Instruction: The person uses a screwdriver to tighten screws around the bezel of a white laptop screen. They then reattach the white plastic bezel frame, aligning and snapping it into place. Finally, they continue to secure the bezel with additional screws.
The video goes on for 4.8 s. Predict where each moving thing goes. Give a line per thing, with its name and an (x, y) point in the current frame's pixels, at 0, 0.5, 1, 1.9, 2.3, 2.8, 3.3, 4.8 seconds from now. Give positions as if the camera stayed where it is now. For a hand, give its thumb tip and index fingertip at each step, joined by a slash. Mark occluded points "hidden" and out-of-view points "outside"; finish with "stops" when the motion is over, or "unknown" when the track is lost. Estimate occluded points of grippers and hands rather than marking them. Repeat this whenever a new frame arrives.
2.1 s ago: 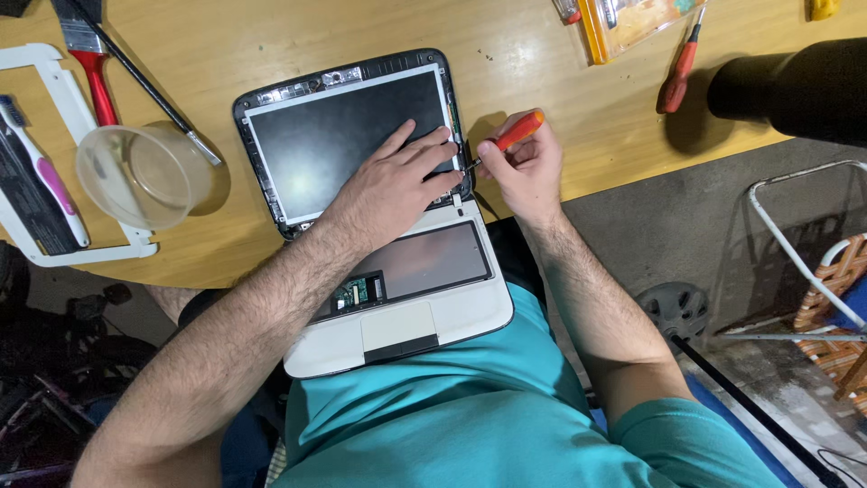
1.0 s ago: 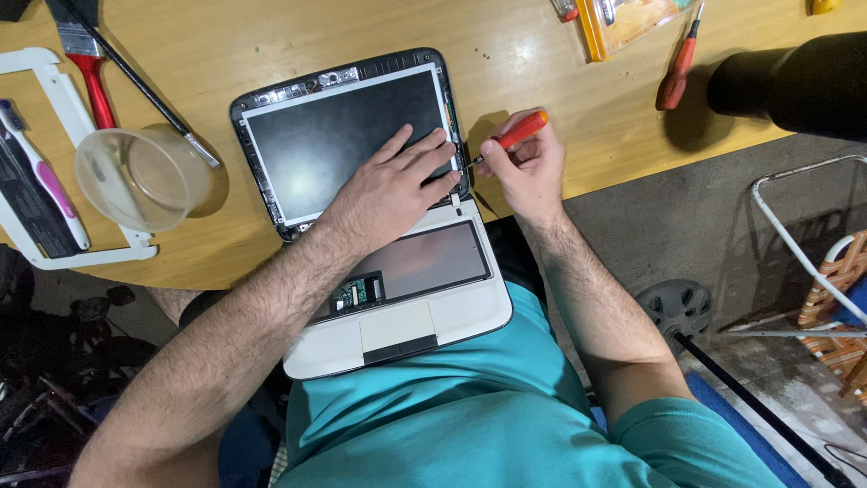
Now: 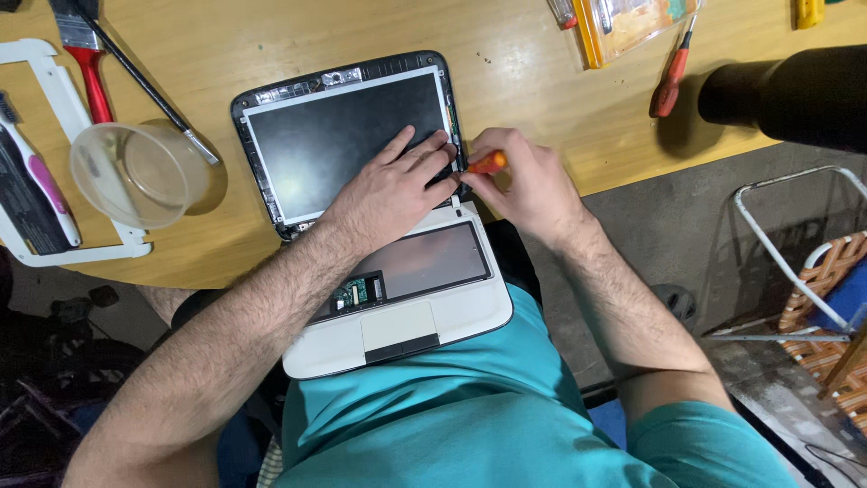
left hand: (440, 185)/(457, 175) (440, 185)/(458, 173) (440, 188)/(459, 174) (438, 190)/(459, 177) (440, 191)/(462, 176) (441, 190)/(461, 177) (443, 186)/(450, 176) (439, 191)/(418, 93)
right hand: (468, 175)/(477, 146) (482, 167)/(490, 156) (476, 176)/(483, 170) (501, 185)/(505, 170) (485, 184)/(505, 179) (481, 181)/(512, 185) (499, 183)/(505, 173) (483, 185)/(494, 165)

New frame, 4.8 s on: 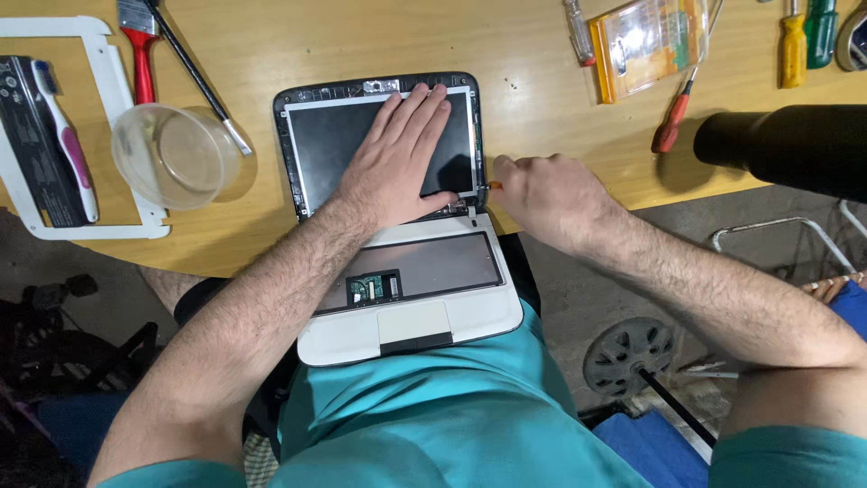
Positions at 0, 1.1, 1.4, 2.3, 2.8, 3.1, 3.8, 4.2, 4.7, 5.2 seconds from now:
orange-handled precision screwdriver: (497, 186) (530, 197) (549, 174) (569, 109) (542, 116) (401, 85) (334, 54) (331, 55) (330, 60) (296, 64)
left hand: (455, 197)/(446, 103) (454, 201)/(466, 127) (464, 197)/(482, 185) (282, 208)/(264, 204) (308, 195)/(293, 171) (305, 138)/(284, 117) (299, 114)/(289, 93) (299, 115)/(289, 94) (285, 100)/(289, 103) (289, 100)/(289, 107)
right hand: (497, 194)/(509, 177) (515, 195)/(527, 194) (545, 179)/(554, 164) (562, 98)/(565, 95) (552, 105)/(553, 110) (380, 86)/(394, 67) (309, 65)/(333, 37) (305, 67)/(329, 40) (305, 72)/(327, 47) (289, 81)/(288, 56)

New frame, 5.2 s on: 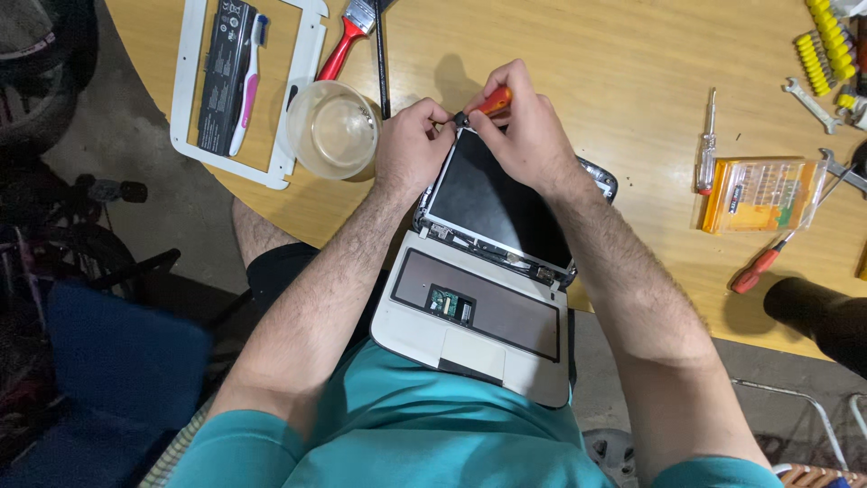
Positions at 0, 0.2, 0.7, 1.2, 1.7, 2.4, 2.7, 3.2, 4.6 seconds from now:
orange-handled precision screwdriver: (489, 104) (490, 106) hidden hidden hidden hidden hidden hidden (630, 227)
left hand: (450, 125)/(447, 130) (451, 124)/(447, 129) (450, 127)/(446, 130) (446, 139)/(444, 136) (448, 138)/(446, 136) (447, 141)/(445, 136) (446, 144)/(445, 142) (447, 142)/(445, 139) (431, 225)/(426, 189)
right hand: (474, 114)/(488, 97) (474, 116)/(490, 99) (464, 111)/(467, 106) (469, 123)/(482, 128) (463, 126)/(479, 129) (460, 127)/(486, 128) (460, 119)/(490, 126) (470, 120)/(487, 126) (630, 220)/(629, 221)

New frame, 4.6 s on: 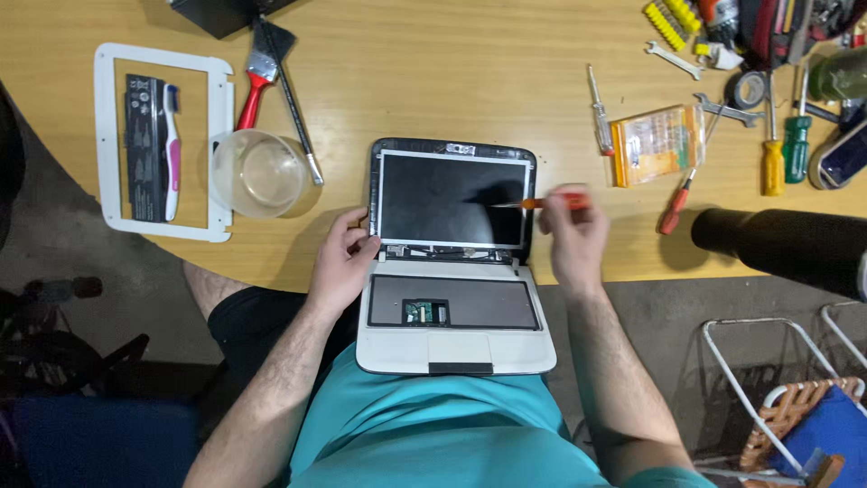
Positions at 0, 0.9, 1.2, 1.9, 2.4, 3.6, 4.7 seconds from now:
orange-handled precision screwdriver: (549, 202) (592, 180) (589, 187) (372, 217) (371, 221) (371, 221) (365, 227)
small white laptop: (451, 258) (433, 261) (433, 262) (431, 266) (433, 266) (430, 265) (425, 264)
left hand: (375, 243)/(364, 211) (359, 258)/(347, 216) (364, 260)/(343, 218) (372, 258)/(353, 220) (371, 258)/(355, 221) (367, 262)/(353, 221) (359, 254)/(351, 220)
right hand: (547, 195)/(546, 196) (586, 171)/(606, 176) (585, 176)/(604, 181) (352, 233)/(364, 212) (356, 235)/(363, 215) (353, 236)/(363, 215) (348, 242)/(355, 224)

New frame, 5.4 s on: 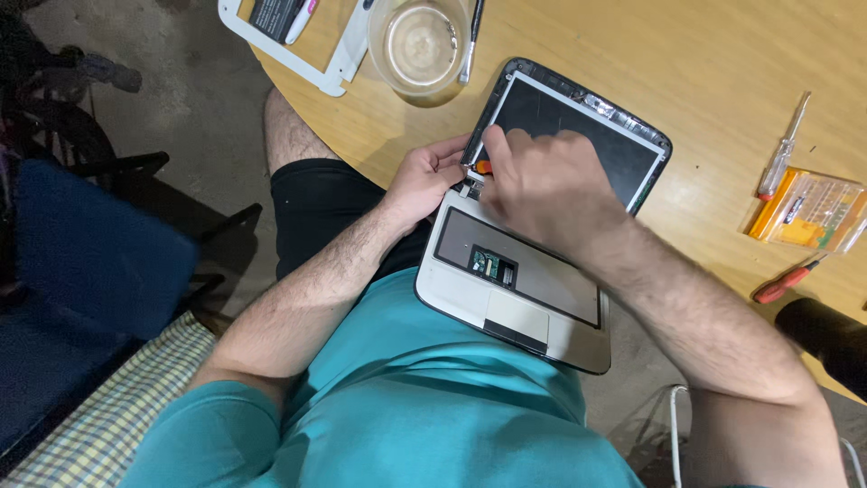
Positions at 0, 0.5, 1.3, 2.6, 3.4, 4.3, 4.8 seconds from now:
orange-handled precision screwdriver: (484, 167) (477, 166) (479, 165) (475, 166) (515, 176) (775, 187) (760, 186)
small white laptop: (535, 218) (535, 219) (536, 221) (537, 222) (534, 221) (552, 227) (553, 227)
left hand: (470, 173)/(482, 135) (462, 171)/(477, 135) (467, 172)/(479, 136) (469, 176)/(481, 137) (468, 170)/(480, 134) (649, 204)/(677, 151) (641, 205)/(674, 152)
right hand: (483, 168)/(503, 158) (503, 154)/(515, 168) (504, 168)/(504, 160) (498, 162)/(502, 167) (515, 187)/(518, 168) (771, 172)/(785, 176) (761, 174)/(774, 183)

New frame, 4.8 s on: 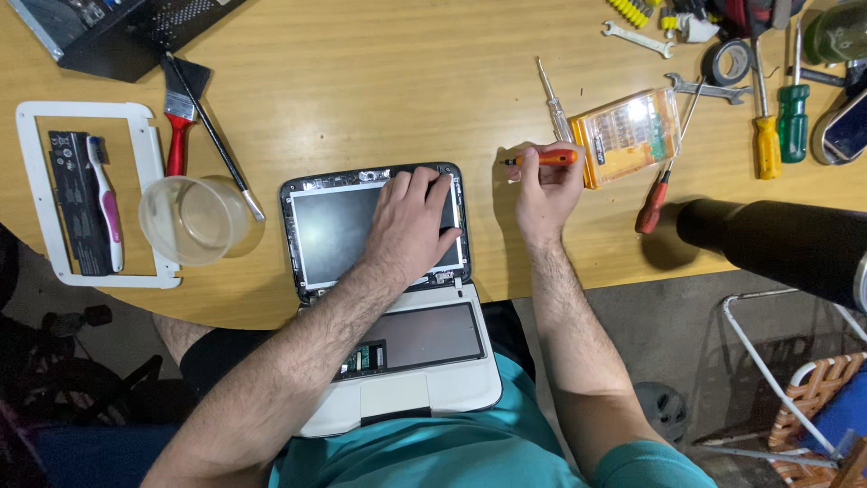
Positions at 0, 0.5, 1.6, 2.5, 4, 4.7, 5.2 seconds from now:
orange-handled precision screwdriver: (542, 159) (520, 164) (506, 170) (506, 169) (465, 178) (472, 173) hidden
right hand: (535, 149)/(549, 151) (507, 158)/(522, 156) (488, 167)/(514, 157) (492, 165)/(515, 157) (468, 181)/(485, 172) (485, 181)/(500, 175) (471, 170)/(489, 163)

